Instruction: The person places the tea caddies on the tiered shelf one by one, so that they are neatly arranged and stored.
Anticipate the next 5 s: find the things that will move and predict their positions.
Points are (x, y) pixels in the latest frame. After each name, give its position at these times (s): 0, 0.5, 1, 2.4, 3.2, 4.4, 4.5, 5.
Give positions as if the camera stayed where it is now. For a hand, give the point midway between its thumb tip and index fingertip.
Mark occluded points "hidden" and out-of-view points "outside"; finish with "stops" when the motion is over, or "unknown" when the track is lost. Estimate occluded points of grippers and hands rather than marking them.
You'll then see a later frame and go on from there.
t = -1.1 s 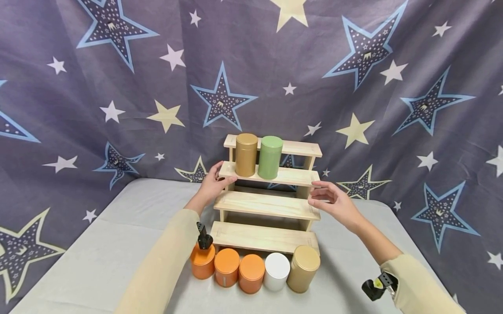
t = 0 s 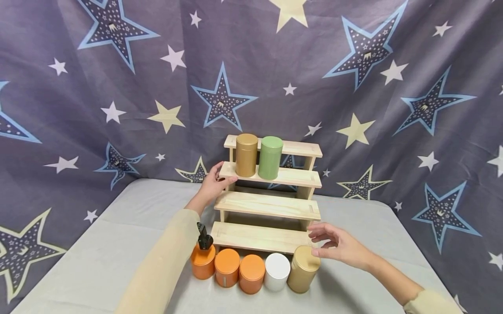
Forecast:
gold tea caddy: (303, 269) (303, 269) (303, 269) (304, 270) (308, 267) (332, 253) (335, 251) (342, 244)
right hand: (304, 239) (307, 252) (305, 257) (297, 258) (302, 253) (328, 239) (330, 237) (339, 230)

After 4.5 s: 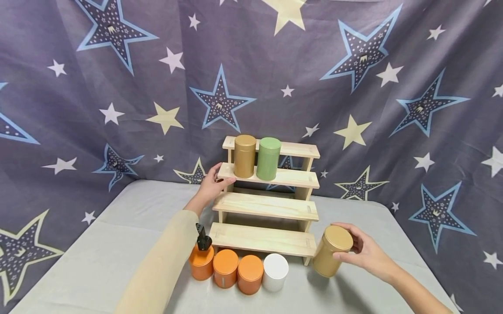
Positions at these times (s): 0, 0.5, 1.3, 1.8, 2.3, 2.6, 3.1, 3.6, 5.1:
gold tea caddy: (332, 251) (340, 244) (347, 231) (347, 222) (346, 214) (345, 207) (345, 197) (341, 189) (324, 170)
right hand: (327, 237) (336, 230) (344, 217) (342, 209) (342, 200) (341, 193) (343, 184) (338, 176) (321, 155)

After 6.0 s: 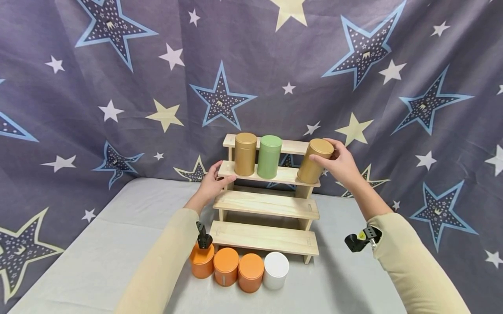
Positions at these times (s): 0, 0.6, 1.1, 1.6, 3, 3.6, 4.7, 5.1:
gold tea caddy: (315, 161) (309, 160) (305, 159) (298, 157) (292, 159) stops
right hand: (312, 147) (306, 146) (302, 145) (295, 143) (289, 144) (290, 146) (303, 158) (308, 166)

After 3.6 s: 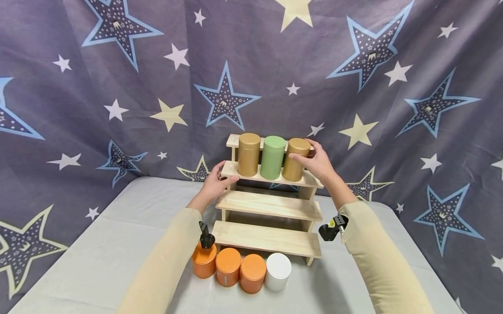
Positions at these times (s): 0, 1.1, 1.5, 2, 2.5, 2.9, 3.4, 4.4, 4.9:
right hand: (294, 146) (306, 159) (311, 168) (314, 179) (312, 190) (311, 199) (305, 213) (294, 238) (288, 251)

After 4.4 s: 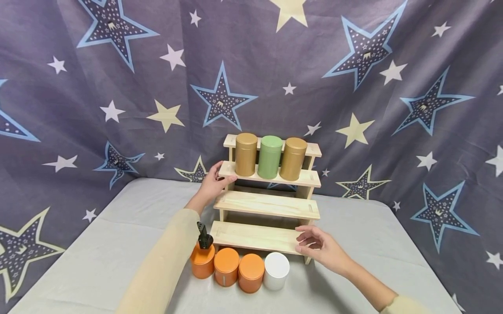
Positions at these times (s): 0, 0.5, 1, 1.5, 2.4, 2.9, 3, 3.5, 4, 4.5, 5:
white tea caddy: (276, 270) (276, 270) (276, 270) (276, 270) (276, 270) (277, 270) (277, 269) (280, 266) (281, 259) (280, 254) (279, 242)
right hand: (291, 237) (286, 250) (281, 261) (277, 265) (270, 263) (270, 263) (271, 262) (275, 258) (277, 251) (275, 246) (275, 235)

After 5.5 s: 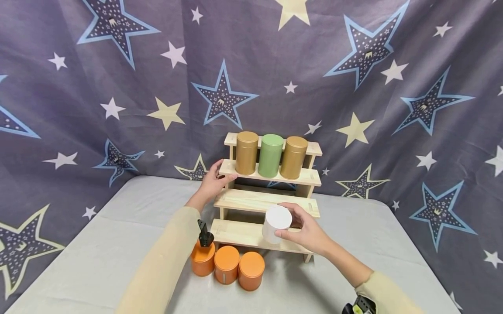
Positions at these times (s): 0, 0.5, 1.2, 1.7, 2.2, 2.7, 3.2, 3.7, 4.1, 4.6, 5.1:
white tea caddy: (277, 224) (271, 213) (260, 200) (254, 196) (248, 192) (246, 191) stops
right hand: (272, 218) (266, 206) (257, 195) (249, 190) (244, 187) (242, 185) (242, 183) (241, 182) (241, 183) (249, 187) (258, 198)

